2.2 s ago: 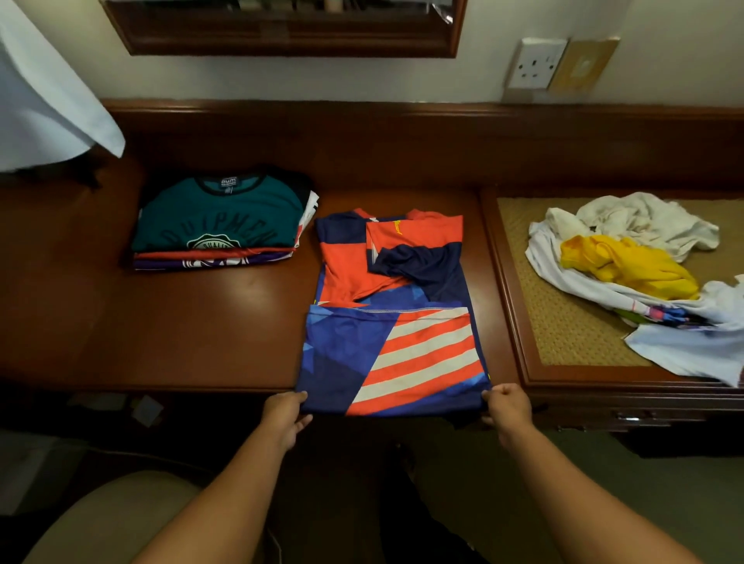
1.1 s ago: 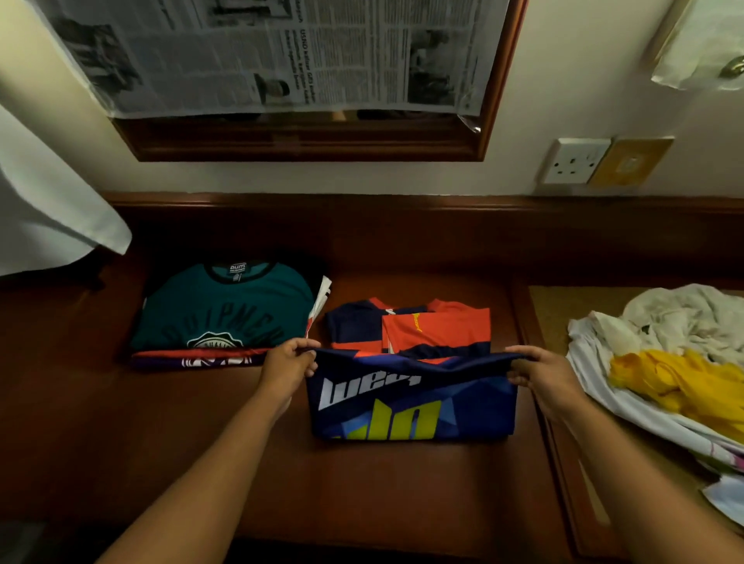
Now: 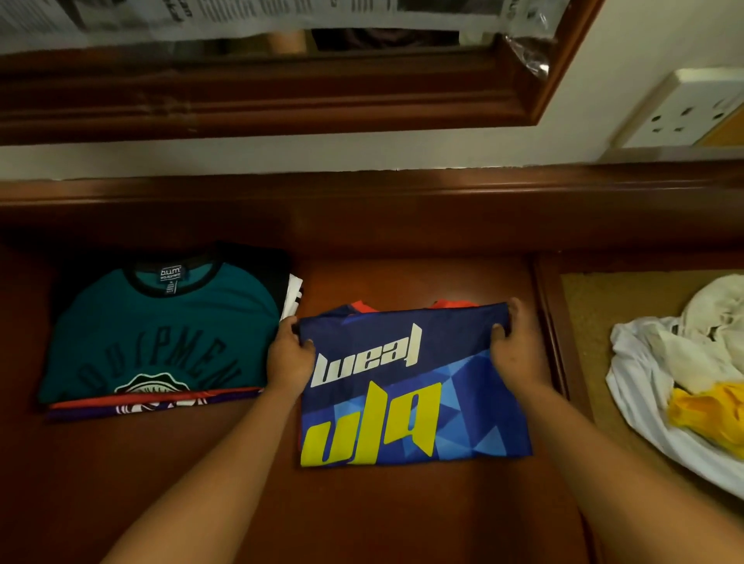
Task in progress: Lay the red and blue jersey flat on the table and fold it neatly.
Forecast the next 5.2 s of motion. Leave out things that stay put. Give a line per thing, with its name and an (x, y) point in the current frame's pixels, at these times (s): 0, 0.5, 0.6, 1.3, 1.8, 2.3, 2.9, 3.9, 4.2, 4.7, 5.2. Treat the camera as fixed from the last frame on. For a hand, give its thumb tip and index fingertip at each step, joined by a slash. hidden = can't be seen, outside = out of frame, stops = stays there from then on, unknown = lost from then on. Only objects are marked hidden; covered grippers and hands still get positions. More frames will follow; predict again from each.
red and blue jersey: (412, 384) (408, 384) (410, 386) (416, 384) (415, 391) (414, 393) (410, 395) (377, 401) (428, 424) (405, 453) (400, 453)
left hand: (308, 343)/(298, 325) (348, 393)/(323, 364) (357, 375)/(336, 344) (377, 411)/(364, 372) (375, 429)/(351, 386) (331, 460)/(320, 413) (383, 451)/(383, 417) (393, 368)/(399, 363) (445, 374)/(456, 374) (303, 437)/(313, 432) (298, 469)/(285, 462)
right hand: (497, 324)/(510, 300) (481, 359)/(502, 333) (462, 349)/(480, 319) (420, 394)/(431, 357) (451, 410)/(466, 373) (496, 421)/(530, 405) (498, 413)/(495, 378) (447, 444)/(447, 412) (455, 415)/(445, 419) (497, 438)/(491, 429) (489, 440)/(496, 424)

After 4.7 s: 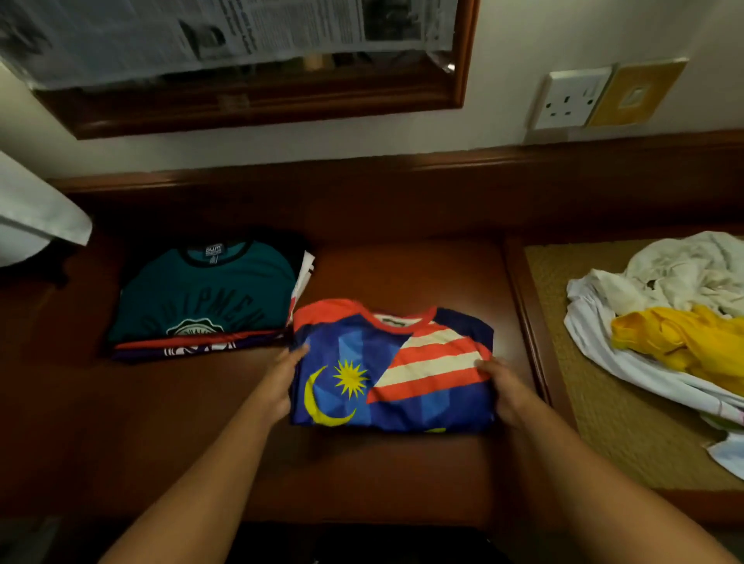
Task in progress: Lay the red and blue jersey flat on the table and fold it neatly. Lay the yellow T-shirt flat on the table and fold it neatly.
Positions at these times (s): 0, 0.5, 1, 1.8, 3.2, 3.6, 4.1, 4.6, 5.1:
red and blue jersey: (393, 370) (398, 387) (397, 388) (325, 351) (273, 314) (273, 312) (262, 297) (245, 281) (245, 281)
left hand: (312, 347)/(320, 347) (307, 398)/(297, 397) (303, 407)/(308, 376) (159, 382)/(163, 343) (132, 316)/(127, 323) (137, 321)/(134, 321) (124, 325)/(109, 312) (206, 327)/(207, 302) (493, 405)/(475, 360)
right hand: (471, 363)/(466, 360) (466, 370)/(473, 361) (455, 364)/(466, 337) (354, 332)/(365, 293) (268, 297)/(298, 288) (254, 304)/(278, 293) (243, 309)/(271, 299) (282, 340)/(321, 316) (605, 447)/(633, 420)

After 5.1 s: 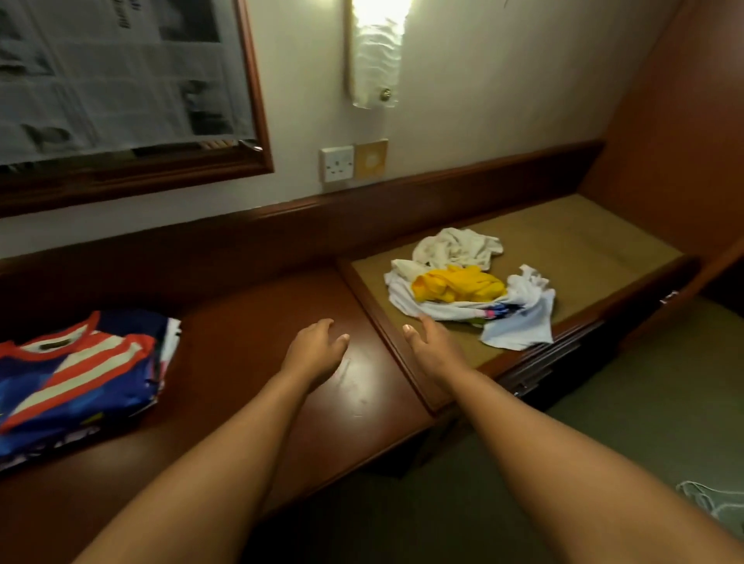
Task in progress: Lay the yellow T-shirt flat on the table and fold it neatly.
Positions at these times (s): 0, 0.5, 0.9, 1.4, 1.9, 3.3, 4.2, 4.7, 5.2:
yellow T-shirt: (458, 285) (458, 285) (454, 285) (452, 293) (473, 250) (398, 242) (295, 316) (337, 370) (348, 456)
left hand: (346, 332)/(330, 316) (424, 295)/(408, 283) (428, 286)/(421, 272) (444, 288)/(426, 264) (446, 218)/(443, 213) (347, 147)/(356, 156) (148, 255)/(163, 280) (289, 200)/(323, 182) (367, 421)/(328, 381)
right hand: (406, 325)/(419, 313) (479, 290)/(482, 289) (465, 276)/(470, 267) (481, 269)/(479, 268) (511, 196)/(504, 191) (443, 169)/(439, 162) (389, 106)/(386, 120) (380, 221)/(356, 225) (330, 195)/(317, 212)

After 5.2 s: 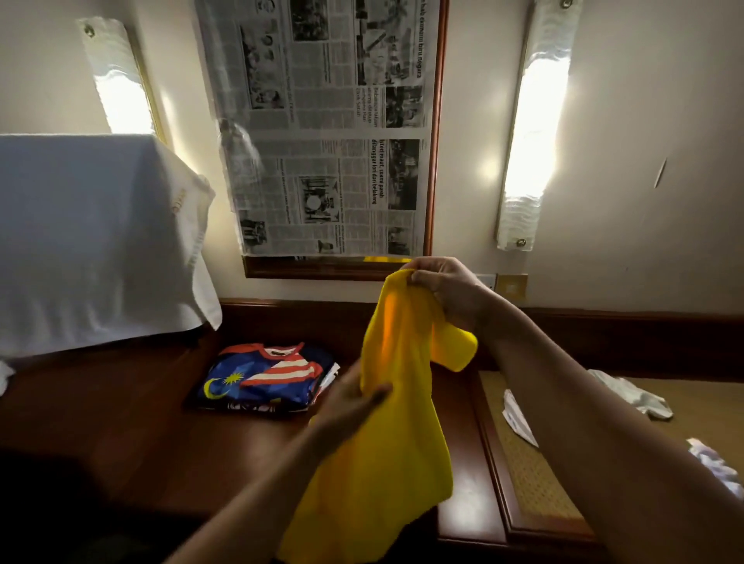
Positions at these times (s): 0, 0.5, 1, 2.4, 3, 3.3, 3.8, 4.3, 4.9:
yellow T-shirt: (389, 430) (374, 429) (327, 491) (380, 439) (393, 423) (398, 412) (398, 411) (394, 429) (397, 434)
left hand: (394, 380)/(390, 371) (339, 378)/(344, 386) (268, 383)/(273, 390) (326, 362)/(328, 364) (341, 367)/(337, 372) (345, 354)/(342, 357) (354, 348)/(350, 345) (364, 423)/(358, 411) (346, 487)/(340, 470)
right hand: (407, 275)/(397, 278) (471, 364)/(462, 329) (400, 413)/(403, 412) (470, 372)/(465, 371) (470, 368)/(468, 372) (463, 364)/(463, 368) (449, 359)/(452, 353) (417, 416)/(429, 411) (450, 494)/(452, 483)

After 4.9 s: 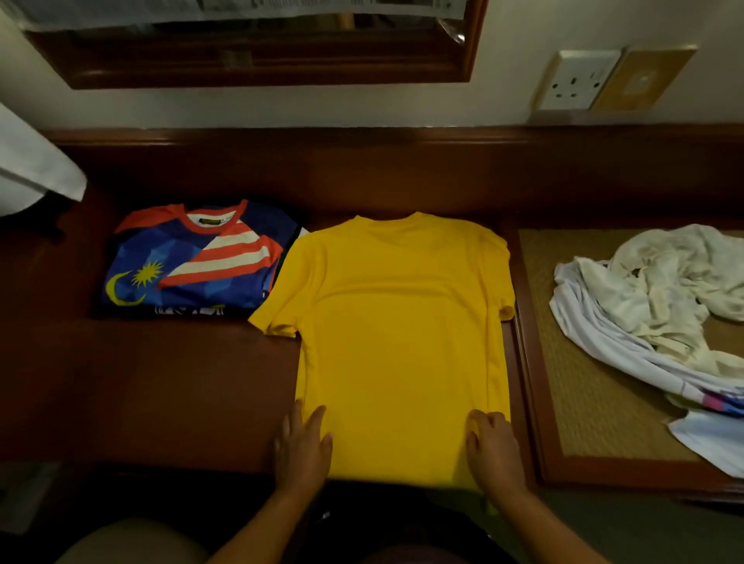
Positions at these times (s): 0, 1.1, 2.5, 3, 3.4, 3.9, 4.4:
yellow T-shirt: (398, 349) (396, 377) (398, 367) (420, 355) (432, 341) (439, 336) (434, 328)
left hand: (331, 430)/(323, 402) (283, 440)/(293, 439) (364, 363)/(358, 346) (439, 298)/(434, 275) (455, 279)/(455, 253) (459, 278)/(459, 241) (455, 266)/(452, 232)
right hand: (470, 431)/(471, 409) (518, 461)/(514, 454) (499, 369)/(500, 356) (498, 283)/(509, 276) (493, 265)/(499, 263) (556, 264)/(563, 263) (586, 246)/(567, 241)

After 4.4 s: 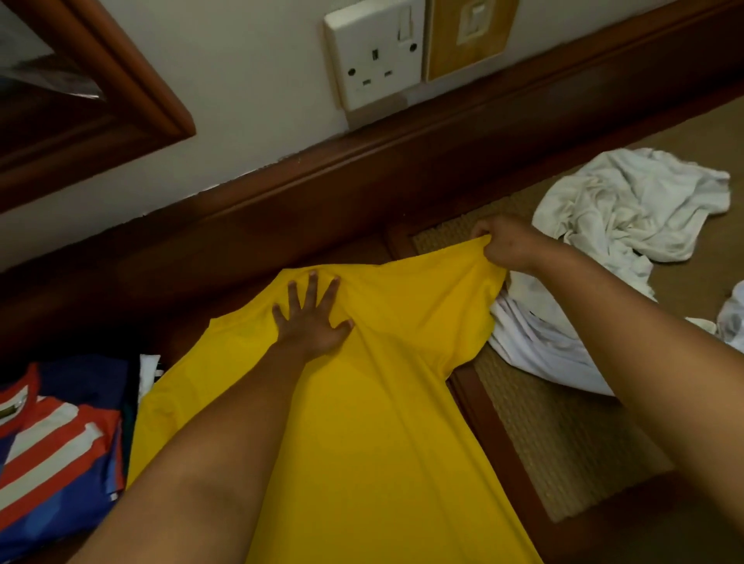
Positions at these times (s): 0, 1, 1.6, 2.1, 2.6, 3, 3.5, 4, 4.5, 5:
yellow T-shirt: (355, 430) (351, 439) (294, 489) (262, 504) (216, 545) (273, 487) (267, 488) (244, 504) (274, 480) (318, 428)
left hand: (354, 321)/(335, 276) (342, 338)/(324, 308) (198, 467)/(195, 440) (145, 526)/(135, 525) outside (123, 459)/(93, 434) (39, 560)/outside (70, 549)/(62, 553) (113, 507)/(95, 485) (149, 406)/(153, 381)
right hand: (494, 245)/(471, 242) (424, 344)/(440, 320) (293, 389)/(308, 348) (145, 426)/(123, 405) (113, 394)/(113, 377) (254, 407)/(263, 360) (75, 458)/(68, 419) (36, 480)/(24, 471) (86, 399)/(80, 416) (222, 362)/(244, 355)

